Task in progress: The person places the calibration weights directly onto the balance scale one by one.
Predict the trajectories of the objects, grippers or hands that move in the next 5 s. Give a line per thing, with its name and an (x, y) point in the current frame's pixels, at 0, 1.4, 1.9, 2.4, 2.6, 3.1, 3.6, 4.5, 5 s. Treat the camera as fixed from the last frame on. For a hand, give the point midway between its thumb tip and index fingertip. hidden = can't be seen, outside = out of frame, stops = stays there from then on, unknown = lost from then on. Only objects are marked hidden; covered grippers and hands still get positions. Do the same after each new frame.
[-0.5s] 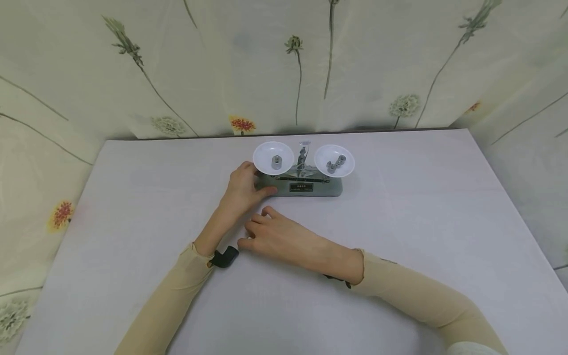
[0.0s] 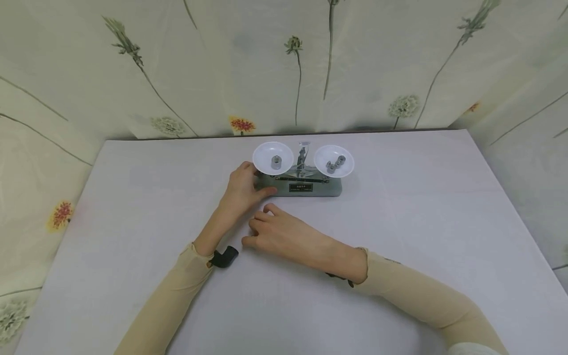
small silver calibration weight: hidden hidden hidden hidden (259, 188) (259, 171) (261, 163) (264, 164) (265, 168)
right hand: (269, 237) (277, 211) (277, 203) (281, 188) (279, 182) (283, 166) (277, 166) (282, 166) (283, 169)

